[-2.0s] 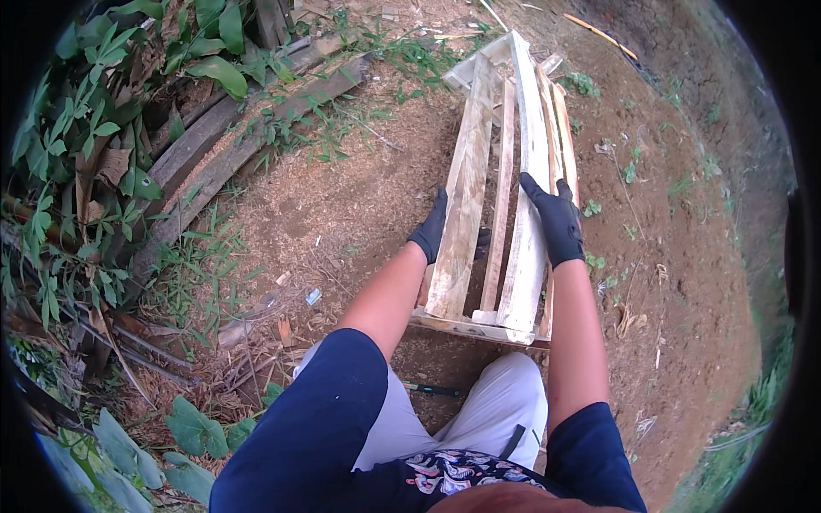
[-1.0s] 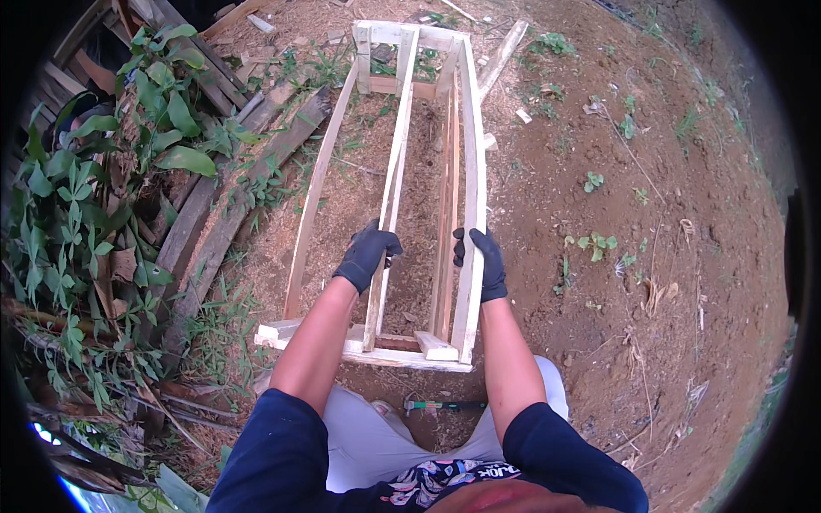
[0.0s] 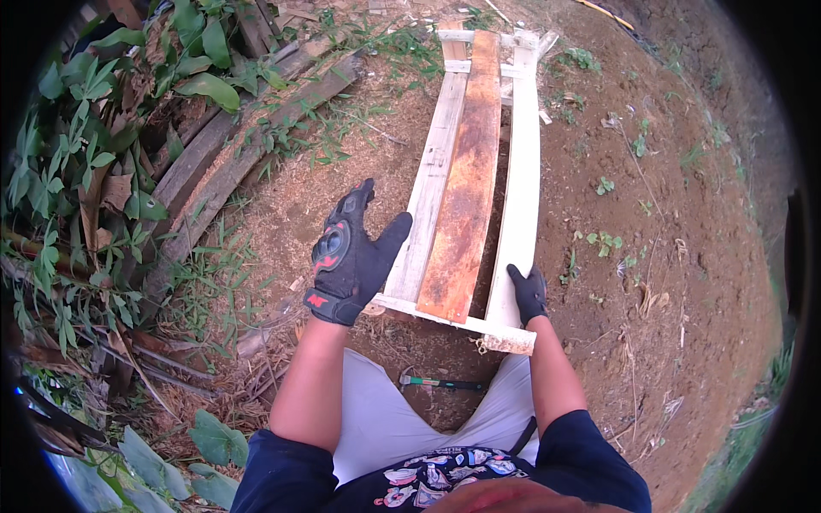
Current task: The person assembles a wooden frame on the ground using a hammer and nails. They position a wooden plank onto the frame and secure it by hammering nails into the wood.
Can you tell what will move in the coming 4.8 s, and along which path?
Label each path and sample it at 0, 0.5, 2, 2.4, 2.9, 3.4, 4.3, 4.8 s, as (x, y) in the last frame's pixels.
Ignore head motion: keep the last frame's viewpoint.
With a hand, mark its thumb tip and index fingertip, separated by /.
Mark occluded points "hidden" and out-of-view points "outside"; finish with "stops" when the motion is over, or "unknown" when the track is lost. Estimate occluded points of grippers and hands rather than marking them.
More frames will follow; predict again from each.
wooden slatted frame: (468, 186) (477, 186) (467, 150) stops
green-handled claw hammer: (436, 382) (436, 382) (424, 382) (409, 373) (392, 344) (395, 337) (434, 333) (431, 301)
left hand: (406, 216)/(374, 191) (474, 236)/(446, 239) (377, 217)/(358, 212) (370, 221)/(354, 217) (381, 235)/(367, 236) (382, 235)/(363, 239) (380, 235)/(362, 239) (365, 247)/(355, 249)
right hand: (511, 267)/(520, 265) (508, 266)/(522, 272) (441, 388)/(447, 385) (443, 388)/(441, 375) (491, 353)/(483, 321) (493, 349)/(488, 316) (506, 361)/(507, 328) (479, 357)/(474, 325)

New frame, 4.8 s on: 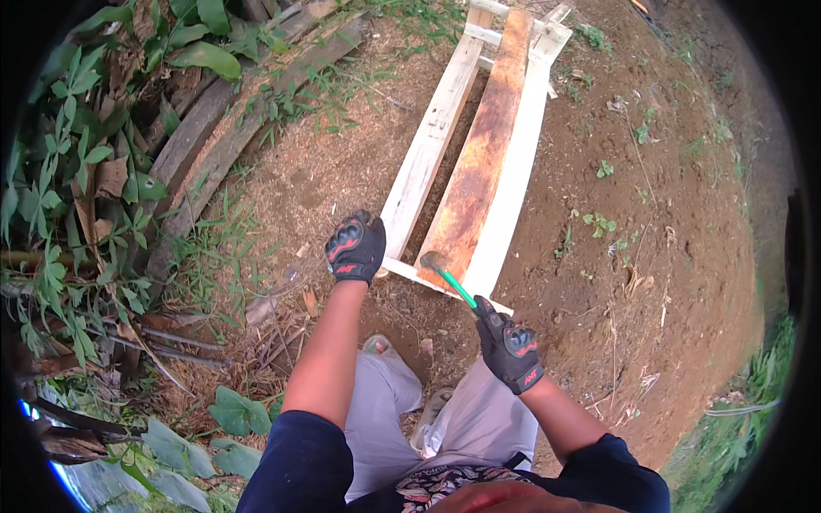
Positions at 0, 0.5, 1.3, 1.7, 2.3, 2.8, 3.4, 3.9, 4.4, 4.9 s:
green-handled claw hammer: (455, 285) (451, 262) (600, 503) (640, 402) (642, 274) (665, 311) (728, 167) (741, 223) (708, 274) (633, 346)
left hand: (379, 219)/(367, 219) (351, 351)/(346, 325) (281, 309)/(281, 308) (264, 371)/(262, 365) (272, 402)/(278, 423) (294, 395)/(298, 408) (281, 325)/(281, 342) (282, 406)/(293, 426) (299, 339)/(301, 365) (316, 372)/(311, 392)
right hand: (485, 326)/(481, 297) (479, 306)/(480, 298) (578, 508)/(573, 511) (622, 418)/(621, 426) (646, 301)/(647, 318) (650, 347)/(642, 349) (727, 216)/(723, 222) (741, 267)/(731, 272) (704, 294)/(696, 311) (623, 376)/(618, 384)

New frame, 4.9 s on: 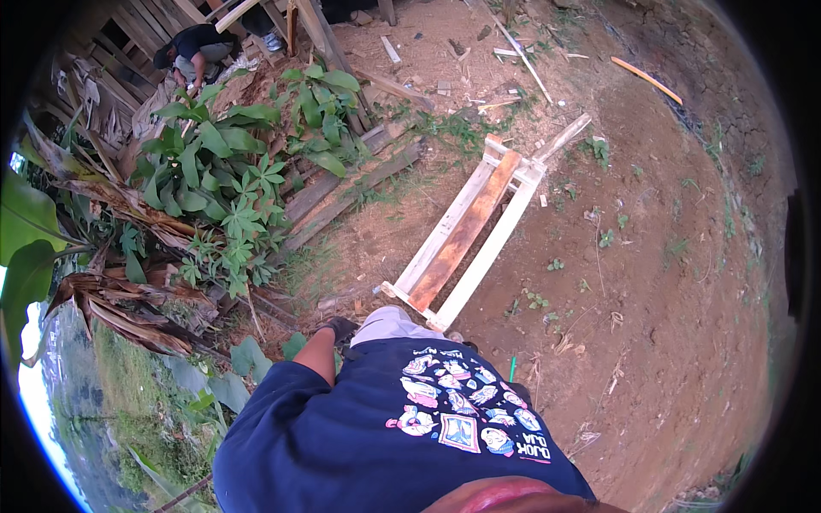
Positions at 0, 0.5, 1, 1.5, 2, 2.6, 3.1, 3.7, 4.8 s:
green-handled claw hammer: (513, 369) (527, 371) (514, 397) (501, 420) (543, 353) (579, 223) (590, 276) (598, 198) (560, 196)
left hand: (358, 327)/(353, 335) (367, 309)/(363, 317) (371, 302)/(364, 309) (359, 297)/(353, 306) (382, 265)/(376, 275) (390, 192)/(387, 203) (479, 111)/(469, 124) (511, 121)/(509, 130) (534, 164)/(532, 163)
right hand: (501, 383)/(501, 389) (503, 379)/(509, 385) (477, 429)/(482, 438) (483, 427)/(489, 437) (533, 359)/(538, 366) (572, 235)/(576, 241) (585, 283)/(583, 289) (590, 196)/(590, 200) (554, 193)/(554, 198)

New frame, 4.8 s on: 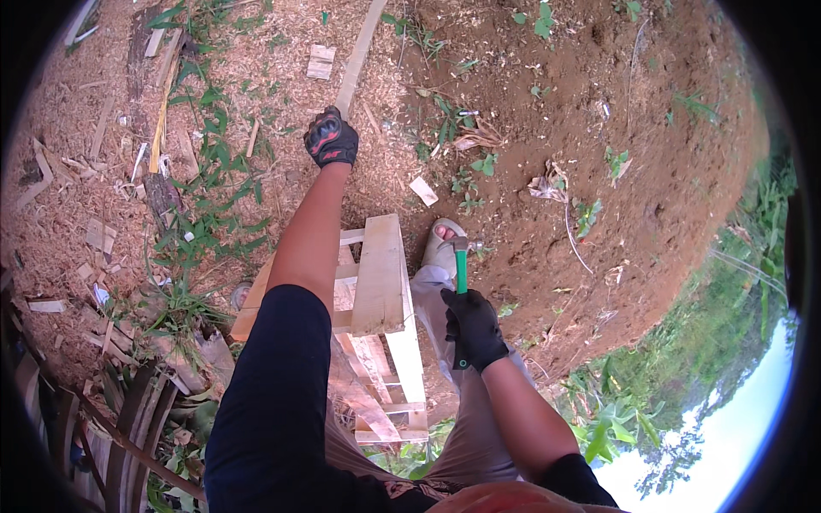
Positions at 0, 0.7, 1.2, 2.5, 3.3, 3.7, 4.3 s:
green-handled claw hammer: (462, 276) (490, 425) hidden outside (428, 399) (476, 404) (484, 387)
long pale wooden plank: (361, 54) (92, 355) hidden outside (278, 409) (297, 409) (308, 391)
left hand: (338, 123)/(333, 120) (206, 353)/(193, 322) outside/(190, 509) unknown
right hand: (444, 294)/(452, 305) (458, 446)/(468, 441) outside outside (445, 446)/(470, 425) (459, 440)/(473, 424) (487, 421)/(488, 415)

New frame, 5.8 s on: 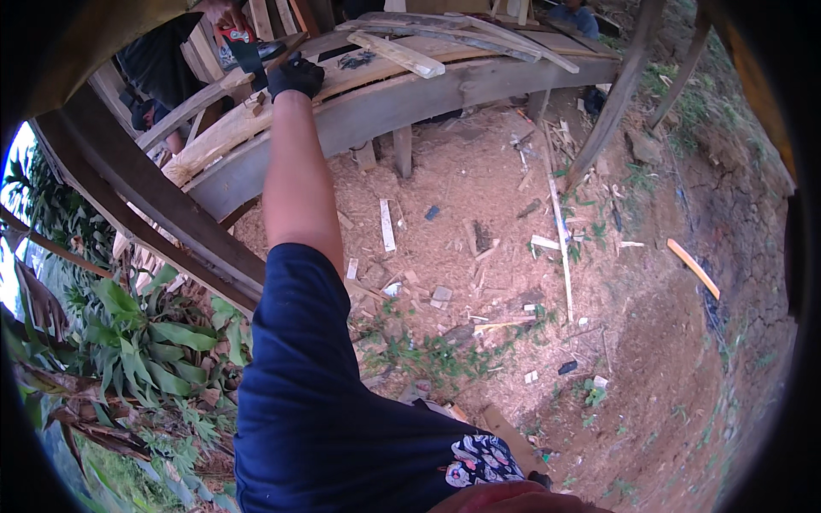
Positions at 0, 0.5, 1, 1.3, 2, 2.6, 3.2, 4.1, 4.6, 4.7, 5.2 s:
green-handled claw hammer: (545, 458) (539, 458) (541, 458) (542, 456) (541, 456) (538, 459) (542, 452) (557, 462) (557, 474) (560, 474) (574, 476)
long pale wooden plank: (511, 437) (506, 433) (507, 435) (507, 434) (506, 434) (504, 436) (513, 435) (530, 453) (537, 456) (537, 454) (550, 446)
small bunch of nails: hidden hidden hidden hidden hidden hidden (515, 385) (519, 415) stops
left hand: (279, 58)/(293, 49) (336, 58)/(330, 54) (330, 55)/(322, 53) (325, 55)/(318, 53) (335, 53)/(323, 51) (308, 50)/(314, 40) (521, 360)/(515, 373) (543, 389)/(522, 404) (529, 432)/(505, 438) (522, 428)/(502, 436) (530, 401)/(533, 409)
right hand: (523, 479)/(526, 477) (520, 476)/(523, 474) (521, 479)/(523, 478) (521, 478)/(523, 478) (523, 477)/(525, 479) (512, 488)/(521, 482) (531, 467)/(523, 476) (542, 475)/(536, 480) (540, 483)/(533, 484) (544, 482)/(536, 483) (559, 484)/(551, 485)

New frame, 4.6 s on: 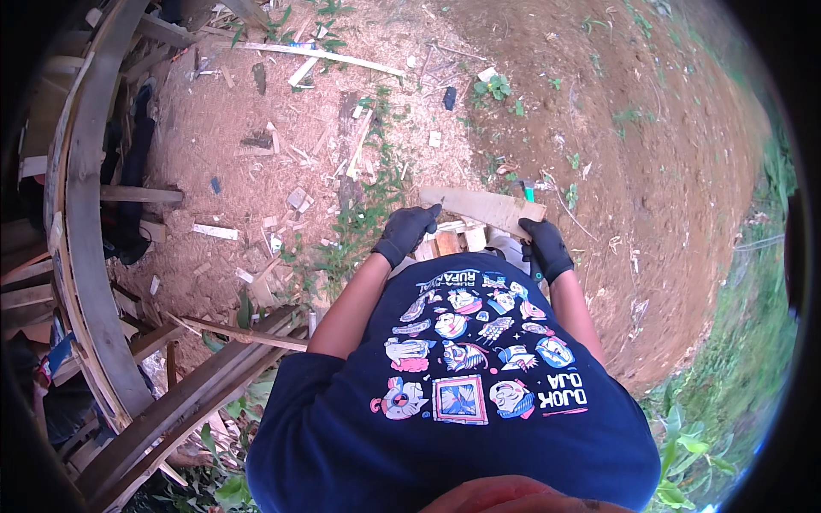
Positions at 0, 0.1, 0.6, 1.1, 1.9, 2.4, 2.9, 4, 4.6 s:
green-handled claw hammer: (529, 195) (529, 191) (540, 182) (562, 199) (599, 215) (574, 228) hidden (580, 294) (583, 197)
long pale wooden plank: (481, 206) (478, 204) (478, 185) (500, 196) (494, 177) (412, 174) (335, 222) (481, 105) (481, 54)
left hand: (436, 203)/(429, 230) (430, 206)/(425, 231) (399, 184)/(411, 185) (408, 180)/(413, 197) (459, 161)/(462, 182) (406, 162)/(403, 167) (315, 216)/(312, 211) (452, 77)/(449, 79) (468, 30)/(466, 37)
right hand: (523, 219)/(520, 226) (524, 215)/(520, 223) (535, 205)/(533, 212) (553, 217)/(549, 224) (612, 250)/(600, 248) (579, 221)/(572, 241) (565, 293)/(558, 304) (571, 289)/(572, 299) (579, 202)/(575, 214)

